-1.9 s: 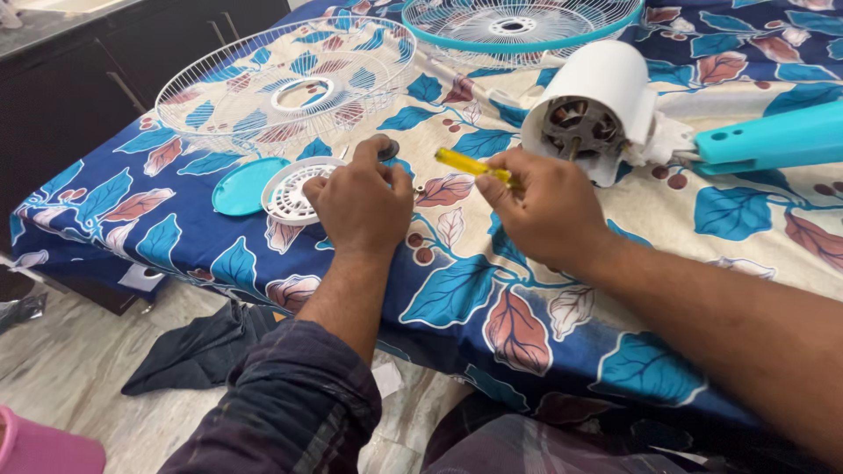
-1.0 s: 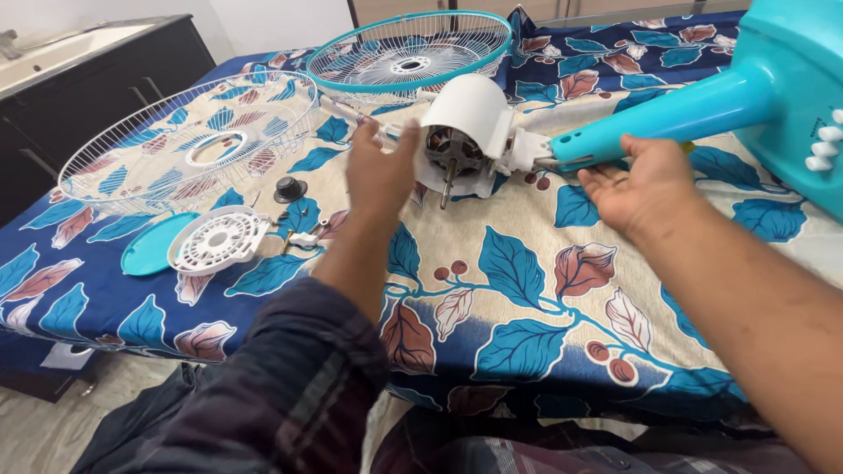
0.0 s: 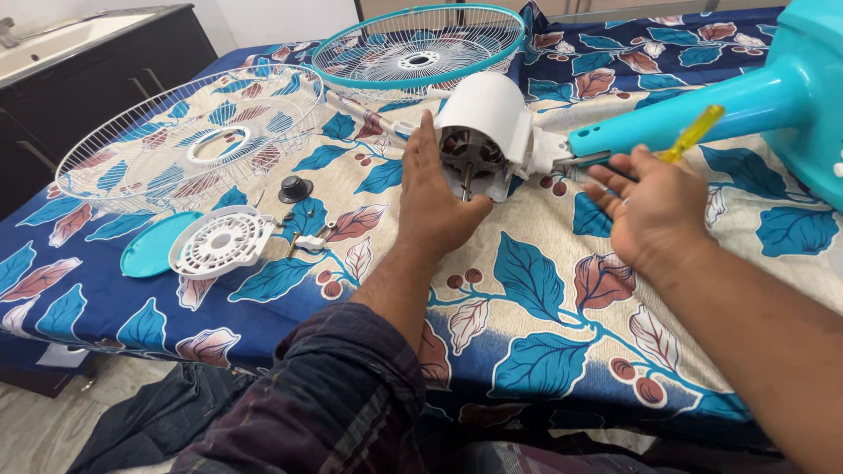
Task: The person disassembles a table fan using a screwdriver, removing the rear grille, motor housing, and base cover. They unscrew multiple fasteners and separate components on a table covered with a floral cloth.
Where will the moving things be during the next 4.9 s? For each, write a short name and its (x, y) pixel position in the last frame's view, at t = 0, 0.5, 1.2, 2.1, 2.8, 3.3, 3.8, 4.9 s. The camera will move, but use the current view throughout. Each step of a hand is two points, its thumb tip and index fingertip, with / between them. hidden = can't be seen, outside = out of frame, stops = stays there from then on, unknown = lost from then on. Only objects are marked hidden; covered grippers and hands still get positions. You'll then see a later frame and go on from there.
yellow-handled screwdriver: (685, 141) (616, 162) (618, 164) outside (748, 177) (581, 162) hidden outside
teal table fan body with white motor and black base plate: (705, 109) (707, 111) (710, 116) (747, 113) (713, 134) (719, 122) (739, 111) (785, 102)
left hand: (483, 197)/(420, 110) (478, 217)/(440, 107) (467, 194)/(421, 118) (459, 184)/(411, 148) (450, 175)/(395, 143) (467, 152)/(470, 167) (469, 112)/(467, 142) (571, 76)/(544, 75)
right hand: (644, 148)/(633, 150) (622, 143)/(590, 160) (583, 158)/(573, 152) outside (661, 189)/(741, 146) (533, 197)/(573, 139) (753, 133)/outside outside

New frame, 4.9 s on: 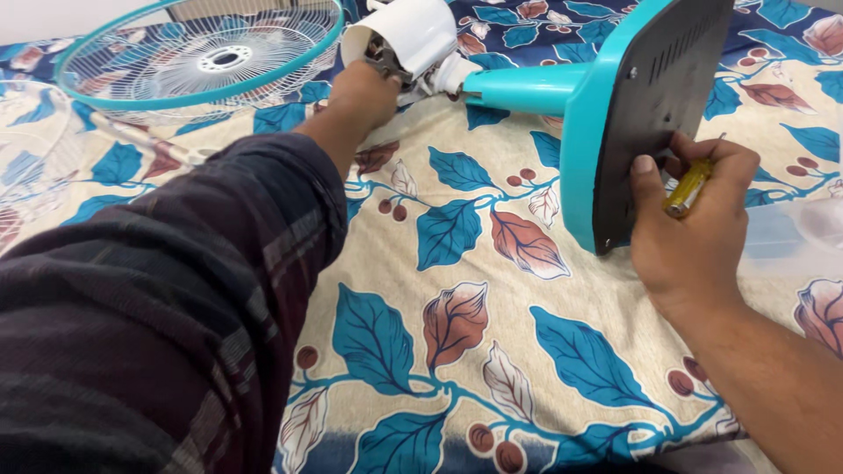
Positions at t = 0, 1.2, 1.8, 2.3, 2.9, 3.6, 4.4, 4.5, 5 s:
yellow-handled screwdriver: (693, 182) (633, 202) (425, 304) (317, 298) (376, 299) (477, 332) (483, 341) (485, 339) (476, 325)
teal table fan body with white motor and black base plate: (586, 103) (450, 157) (440, 190) (440, 190) (443, 164) (419, 167) stops
small silver screw: (609, 242) (354, 225) (340, 230) (327, 235) stops
left hand: (397, 79)/(372, 79) (344, 184)/(328, 156) (385, 299)/(374, 298) (320, 323)/(290, 291) (375, 349)/(354, 306) (469, 355)/(458, 326) (463, 363)/(455, 343) (464, 359)/(456, 344) (456, 346)/(455, 340)
right hand: (642, 165)/(693, 152) (578, 203)/(634, 178) (424, 346)/(403, 265) (502, 236)/(556, 187) (540, 219)/(527, 197) (515, 235)/(503, 205) (525, 248)/(518, 210) stops

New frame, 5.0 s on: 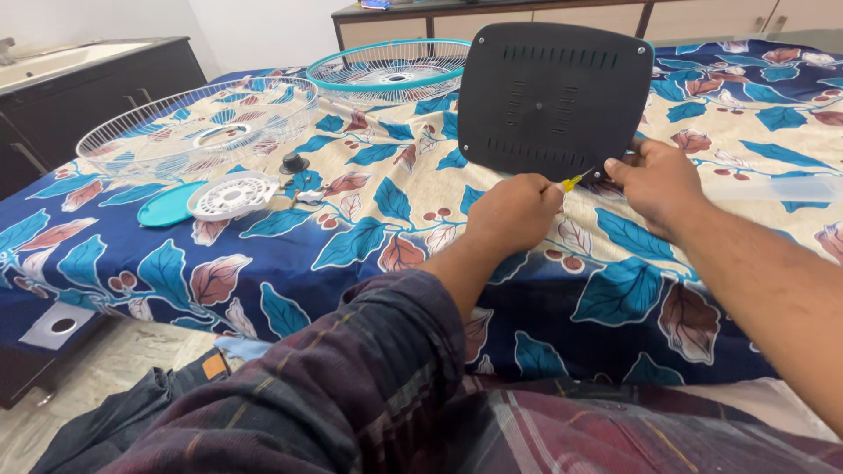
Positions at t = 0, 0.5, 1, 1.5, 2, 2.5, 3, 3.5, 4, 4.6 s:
yellow-handled screwdriver: (569, 184) (615, 68) (610, 65) (615, 59) (618, 56) (641, 48) (628, 80) (558, 91) (470, 178) (468, 168)
teal table fan body with white motor and black base plate: (547, 101) (556, 95) (562, 91) (565, 87) (567, 90) (563, 96) (561, 98) (559, 90) stops
left hand: (555, 189)/(551, 205) (599, 74)/(597, 90) (596, 69)/(598, 81) (602, 65)/(600, 75) (607, 61)/(603, 72) (633, 63)/(614, 80) (608, 86)/(644, 78) (534, 100)/(549, 130) (454, 129)/(455, 118) (465, 137)/(482, 127)
right hand: (607, 164)/(607, 145) (668, 52)/(673, 21) (669, 41)/(653, 27) (669, 32)/(653, 17) (670, 31)/(652, 20) (658, 50)/(654, 29) (667, 56)/(663, 35) (572, 99)/(560, 106) (474, 161)/(454, 174) (469, 157)/(456, 169)

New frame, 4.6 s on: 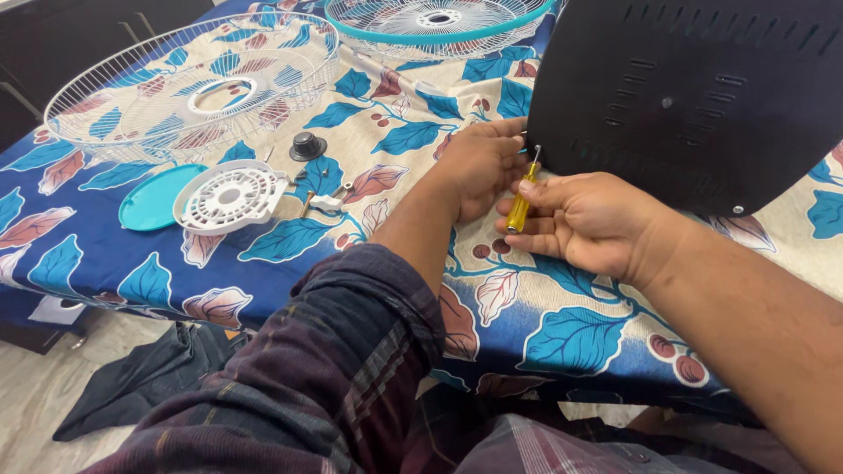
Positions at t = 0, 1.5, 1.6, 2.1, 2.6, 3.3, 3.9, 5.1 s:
yellow-handled screwdriver: (524, 195) (520, 183) (521, 181) (519, 186) (525, 190) (523, 187) (522, 181) (504, 167)
left hand: (520, 140)/(543, 125) (520, 147)/(544, 129) (521, 148)/(545, 128) (523, 148)/(544, 130) (540, 146)/(533, 151) (535, 205)/(507, 201) (519, 199)/(501, 200) (490, 186)/(476, 175)
right hand: (528, 181)/(508, 193) (537, 177)/(508, 182) (534, 179)/(508, 181) (530, 175)/(509, 189) (531, 167)/(511, 178) (531, 175)/(512, 188) (539, 164)/(516, 183) (781, 62)/(795, 44)

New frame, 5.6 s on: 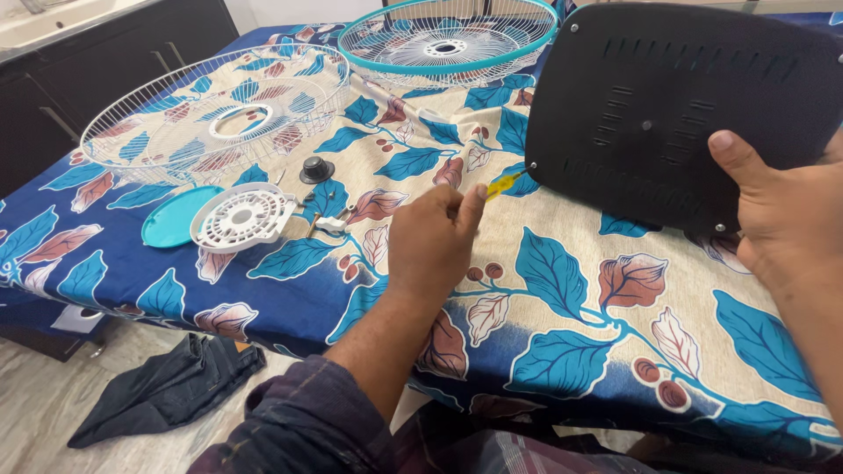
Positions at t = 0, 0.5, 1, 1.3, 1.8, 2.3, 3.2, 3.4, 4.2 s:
yellow-handled screwdriver: (501, 184) (501, 200) (492, 195) (526, 199) (549, 208) (537, 208) (536, 208) (537, 207) (540, 198)
left hand: (482, 189)/(468, 216) (477, 196)/(474, 184) (475, 195)/(460, 183) (519, 219)/(514, 205) (491, 139)/(497, 126) (527, 172)/(545, 162) (524, 168)/(545, 154) stops
right hand: (711, 132)/(744, 119) (711, 140)/(748, 113) (740, 133)/(770, 135) (549, 192)/(515, 214) (548, 200)/(522, 219) (544, 197)/(516, 210) (552, 198)/(515, 206) (556, 195)/(520, 204) (549, 181)/(522, 198)

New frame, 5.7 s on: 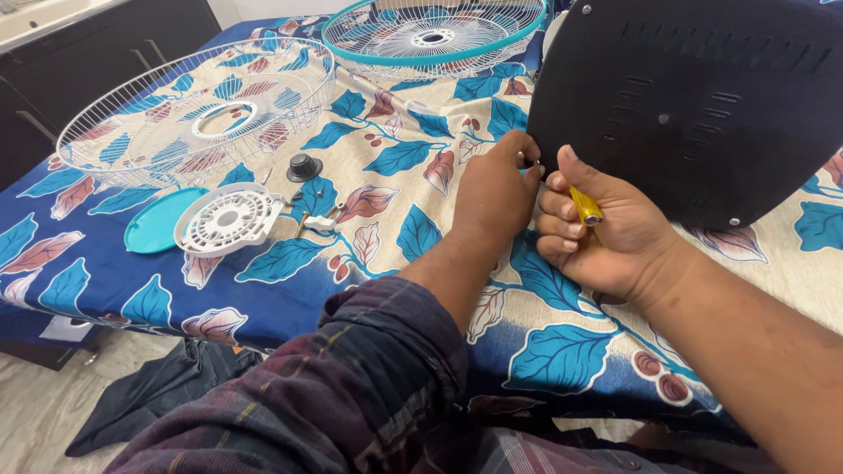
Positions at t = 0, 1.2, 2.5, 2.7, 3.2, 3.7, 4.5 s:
yellow-handled screwdriver: (582, 203) (580, 212) (555, 216) (556, 214) (793, 155) (677, 234) (587, 231)
teal table fan body with white motor and black base plate: (676, 111) (676, 111) (676, 111) (676, 111) (676, 111) (622, 91) (608, 96)
small silver screw: (536, 162) hidden hidden (372, 171) hidden hidden hidden
left hand: (541, 169)/(531, 153) (538, 175)/(521, 170) (366, 179)/(370, 166) (375, 177)/(374, 164) (538, 162)/(525, 180) (524, 93)/(514, 108) (620, 193)/(610, 198)
right hand: (572, 146)/(567, 185) (564, 157)/(561, 189) (528, 200)/(534, 214) (526, 199)/(536, 212) (724, 166)/(761, 158) (646, 206)/(667, 216) (601, 212)/(574, 214)

